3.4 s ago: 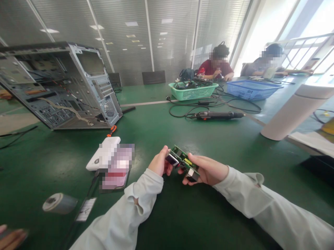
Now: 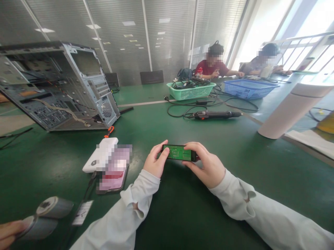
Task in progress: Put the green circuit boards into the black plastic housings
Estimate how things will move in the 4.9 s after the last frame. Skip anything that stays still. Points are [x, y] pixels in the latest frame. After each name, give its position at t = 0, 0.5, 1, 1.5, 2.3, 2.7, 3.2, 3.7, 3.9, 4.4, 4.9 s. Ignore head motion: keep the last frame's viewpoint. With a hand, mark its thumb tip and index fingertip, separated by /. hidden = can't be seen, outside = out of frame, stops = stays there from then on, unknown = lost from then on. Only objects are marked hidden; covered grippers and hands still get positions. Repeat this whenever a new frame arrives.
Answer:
green circuit board with small display: [177, 153] [182, 154] [186, 156] [191, 157] [194, 155] [185, 153] [183, 148] [178, 156] [177, 158] [165, 151] [159, 148]
black plastic housing: [179, 154] [183, 161] [179, 152] [192, 154] [192, 154] [188, 155] [192, 153] [192, 156] [195, 158] [197, 147] [192, 146]
left hand: [168, 148]/[168, 142] [174, 152]/[170, 155] [168, 146]/[164, 153] [174, 164]/[184, 156] [191, 178]/[188, 154] [182, 166]/[183, 152] [178, 154]/[175, 151] [175, 152]/[174, 150] [172, 155]/[175, 152] [159, 144]/[167, 152] [152, 145]/[163, 146]
right hand: [186, 160]/[185, 150] [187, 152]/[186, 161] [191, 146]/[183, 151] [192, 151]/[182, 153] [191, 150]/[185, 148] [189, 153]/[187, 148] [188, 156]/[192, 147] [187, 152]/[189, 151] [189, 152]/[189, 148] [200, 144]/[201, 141] [198, 144]/[188, 155]

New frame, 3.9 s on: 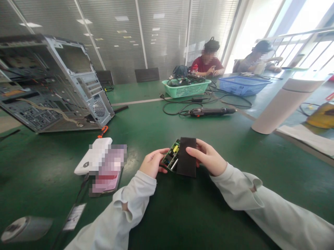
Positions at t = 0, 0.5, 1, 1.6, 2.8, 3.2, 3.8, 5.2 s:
green circuit board with small display: [172, 157] [160, 150] [154, 147] [152, 146] [154, 147] [168, 156] [170, 157] [173, 155]
black plastic housing: [187, 157] [190, 145] [184, 144] [182, 150] [279, 163] [332, 170] stops
left hand: [167, 154]/[170, 151] [154, 143]/[162, 151] [147, 145]/[158, 145] [144, 145]/[156, 144] [147, 145]/[159, 144] [162, 147]/[172, 155] [160, 144]/[177, 160] [156, 151]/[164, 137]
right hand: [183, 150]/[184, 146] [195, 142]/[196, 139] [193, 142]/[183, 153] [190, 158]/[192, 147] unknown

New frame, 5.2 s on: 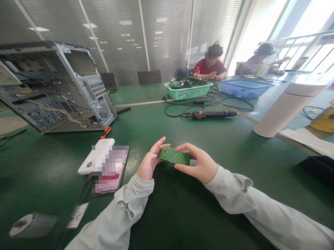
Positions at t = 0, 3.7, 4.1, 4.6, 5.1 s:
green circuit board with small display: [175, 156] [268, 157] [173, 152] [174, 150] [176, 150]
black plastic housing: [318, 172] [268, 160] [172, 154] [175, 153] [184, 158]
left hand: [157, 153]/[166, 139] [157, 150]/[164, 145] [155, 146]/[161, 143] [159, 147]/[163, 140] [170, 153]/[175, 151]
right hand: [176, 166]/[177, 154] [272, 169]/[274, 154] [181, 160]/[177, 147] [179, 159]/[179, 145] [185, 148]/[182, 159]

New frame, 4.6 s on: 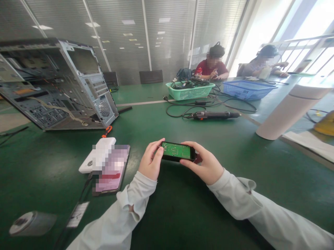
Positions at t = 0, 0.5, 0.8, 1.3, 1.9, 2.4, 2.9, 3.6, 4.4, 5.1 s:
green circuit board with small display: [176, 150] [178, 150] [179, 150] [180, 151] [189, 152] [183, 151] [182, 148] [173, 155] [164, 151] [158, 148]
black plastic housing: [177, 153] [187, 159] [187, 158] [182, 153] [186, 153] [186, 153] [190, 155] [189, 162] [193, 147] [207, 155]
left hand: [161, 147]/[165, 140] [172, 153]/[177, 151] [175, 155]/[175, 152] [179, 169]/[182, 156] [177, 165]/[179, 149] [179, 163]/[178, 150] [174, 155]/[174, 153] [169, 155]/[174, 154] unknown
right hand: [181, 160]/[181, 146] [187, 148]/[184, 160] [188, 149]/[185, 162] [186, 146]/[180, 150] [188, 151]/[180, 153] [188, 151]/[185, 147] [186, 148]/[184, 149] [186, 150]/[186, 151] [198, 142]/[193, 144] [211, 155]/[198, 164]

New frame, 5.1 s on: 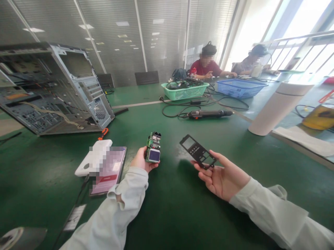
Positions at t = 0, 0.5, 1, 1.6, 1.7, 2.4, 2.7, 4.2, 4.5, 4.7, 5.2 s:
green circuit board with small display: [154, 148] [155, 148] [162, 153] [171, 158] [174, 159] [173, 162] [181, 155] hidden hidden hidden hidden
black plastic housing: [198, 152] [241, 156] [301, 162] [301, 162] [301, 162] [301, 162] [301, 162] [301, 162] [249, 159] [226, 157] [189, 154]
left hand: [147, 148]/[155, 147] [148, 147]/[156, 149] [156, 148]/[162, 152] [164, 152]/[169, 153] [169, 156]/[170, 151] [179, 169]/[169, 144] [146, 141]/[153, 137] [154, 146]/[162, 147] [154, 146]/[162, 147] [155, 146]/[162, 147] [159, 148]/[163, 147]

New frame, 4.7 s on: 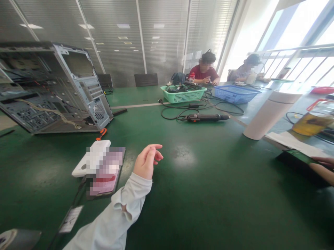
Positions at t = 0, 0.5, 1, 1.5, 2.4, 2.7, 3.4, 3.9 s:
green circuit board with small display: hidden hidden [166, 153] [168, 151] [172, 148] [190, 156] [174, 153] [175, 152]
black plastic housing: [224, 159] [189, 156] [167, 154] [170, 154] [170, 153] [180, 156] [176, 154] [178, 159]
left hand: [155, 147]/[161, 148] [159, 150]/[163, 149] [156, 151]/[161, 143] [160, 148]/[163, 145] [167, 163]/[168, 149] [175, 172]/[170, 143] [171, 162]/[170, 151] [170, 156]/[164, 155]

